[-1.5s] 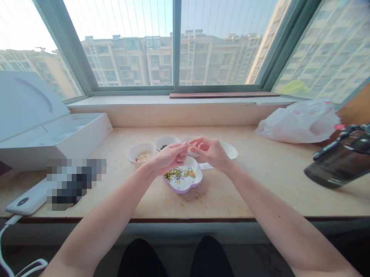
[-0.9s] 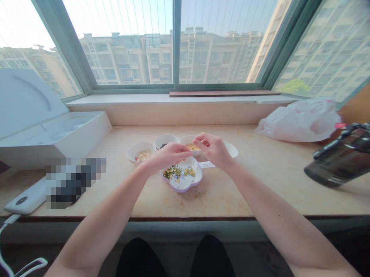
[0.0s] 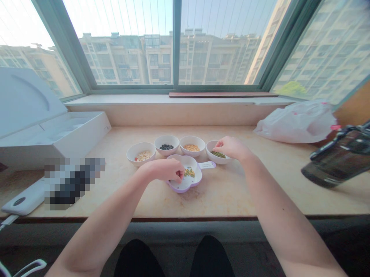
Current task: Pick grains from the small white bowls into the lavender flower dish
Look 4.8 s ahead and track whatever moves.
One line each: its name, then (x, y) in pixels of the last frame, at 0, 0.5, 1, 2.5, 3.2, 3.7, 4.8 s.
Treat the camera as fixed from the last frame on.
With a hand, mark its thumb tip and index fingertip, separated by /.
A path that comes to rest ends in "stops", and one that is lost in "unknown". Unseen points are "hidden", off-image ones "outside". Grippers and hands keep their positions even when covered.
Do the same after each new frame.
pinch of green mung beans: (180, 181) (189, 149) (191, 147) (190, 146) (199, 138) (216, 144) hidden
left hand: (179, 181)/(178, 184) (187, 150)/(186, 154) (187, 161)/(186, 162) (192, 145)/(185, 152) (183, 170)/(179, 172) (174, 181)/(175, 181) (192, 143)/(183, 149)
right hand: (214, 150)/(216, 151) (188, 148)/(192, 159) (189, 147)/(191, 150) (189, 148)/(187, 146) (199, 140)/(196, 142) (219, 146)/(215, 148) (195, 142)/(194, 143)

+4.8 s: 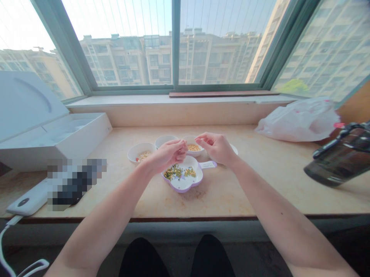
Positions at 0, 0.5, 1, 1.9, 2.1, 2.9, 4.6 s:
pinch of green mung beans: (186, 144) (189, 148) (208, 135) (213, 148) hidden hidden hidden
small black bean: hidden hidden hidden (179, 149) (168, 139) hidden hidden
left hand: (192, 143)/(184, 149) (194, 147)/(185, 153) (180, 179)/(182, 180) (179, 151)/(178, 158) (168, 138)/(169, 143) (166, 142)/(168, 143) (185, 175)/(187, 176)
right hand: (195, 142)/(194, 143) (186, 152)/(186, 151) (209, 133)/(207, 140) (215, 150)/(213, 149) (203, 145)/(202, 144) (171, 180)/(172, 174) (203, 139)/(204, 143)

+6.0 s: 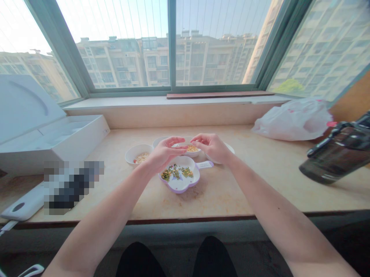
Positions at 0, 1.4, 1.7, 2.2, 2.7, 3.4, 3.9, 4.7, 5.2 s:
pinch of green mung beans: hidden hidden hidden hidden (184, 150) (188, 151) (194, 145) (204, 137) (211, 134)
right hand: (193, 144)/(190, 146) (190, 148)/(186, 150) (190, 148)/(187, 150) (193, 145)/(194, 146) (215, 146)/(218, 152) (188, 153)/(187, 158) (192, 147)/(192, 148) (202, 138)/(204, 138) (210, 137)/(211, 139)

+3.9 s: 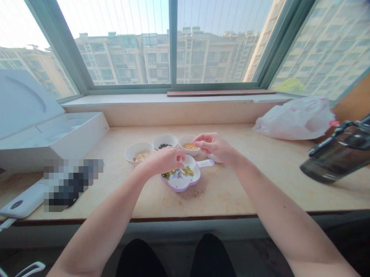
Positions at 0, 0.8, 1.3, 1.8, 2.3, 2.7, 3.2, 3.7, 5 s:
pinch of green mung beans: (194, 143) (205, 135) (212, 132) (199, 137) (187, 148) (201, 137) (209, 140) hidden hidden
left hand: (183, 166)/(184, 163) (180, 174)/(176, 178) (187, 157)/(184, 162) (190, 146)/(183, 153) (191, 148)/(183, 153) (188, 166)/(189, 168) (187, 171)/(190, 174) (183, 168)/(188, 173) (187, 150)/(185, 141)
right hand: (193, 145)/(193, 147) (203, 137)/(205, 136) (211, 135)/(212, 137) (199, 140)/(198, 141) (184, 151)/(183, 150) (201, 136)/(200, 141) (212, 143)/(210, 143) (216, 148)/(212, 148) (184, 152)/(184, 151)

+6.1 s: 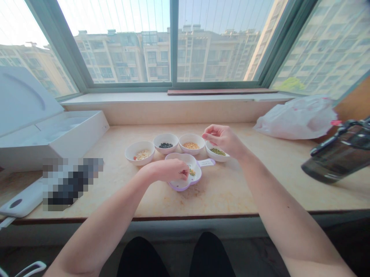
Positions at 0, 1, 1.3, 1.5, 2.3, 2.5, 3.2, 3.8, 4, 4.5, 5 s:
pinch of green mung beans: (203, 135) (196, 139) (189, 148) (189, 148) (189, 145) (189, 145) (199, 137) hidden hidden hidden hidden
left hand: (185, 178)/(183, 182) (194, 143)/(186, 155) (193, 143)/(186, 155) (189, 146)/(185, 159) (179, 176)/(182, 178) (179, 175)/(180, 179) (184, 153)/(182, 158) (189, 145)/(183, 157) (191, 144)/(185, 155) (190, 148)/(186, 158) (182, 171)/(184, 175)
right hand: (201, 136)/(205, 138) (195, 141)/(194, 145) (185, 153)/(188, 154) (185, 152)/(188, 155) (191, 148)/(189, 150) (191, 149)/(188, 150) (199, 139)/(199, 142) (205, 141)/(203, 143) (192, 144)/(190, 146) (187, 150)/(188, 151) (189, 150)/(190, 151)

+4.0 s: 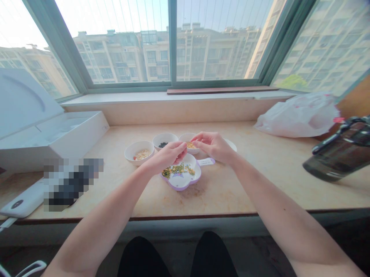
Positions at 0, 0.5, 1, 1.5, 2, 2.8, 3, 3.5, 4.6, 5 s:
pinch of green mung beans: (186, 145) (188, 147) (190, 147) (190, 145) (192, 142) (214, 140) hidden hidden hidden hidden
left hand: (190, 143)/(185, 155) (190, 147)/(185, 158) (182, 170)/(184, 175) (181, 170)/(180, 174) (183, 167)/(183, 171) (183, 155)/(187, 157) (179, 147)/(182, 149) (187, 149)/(183, 149) (184, 167)/(183, 172) (186, 145)/(184, 152)
right hand: (192, 144)/(190, 145) (186, 149)/(188, 151) (189, 149)/(189, 150) (190, 145)/(190, 151) (193, 139)/(194, 150) (216, 142)/(212, 143) (204, 139)/(202, 141) (185, 151)/(184, 151) (194, 143)/(193, 144) (188, 145)/(187, 146)

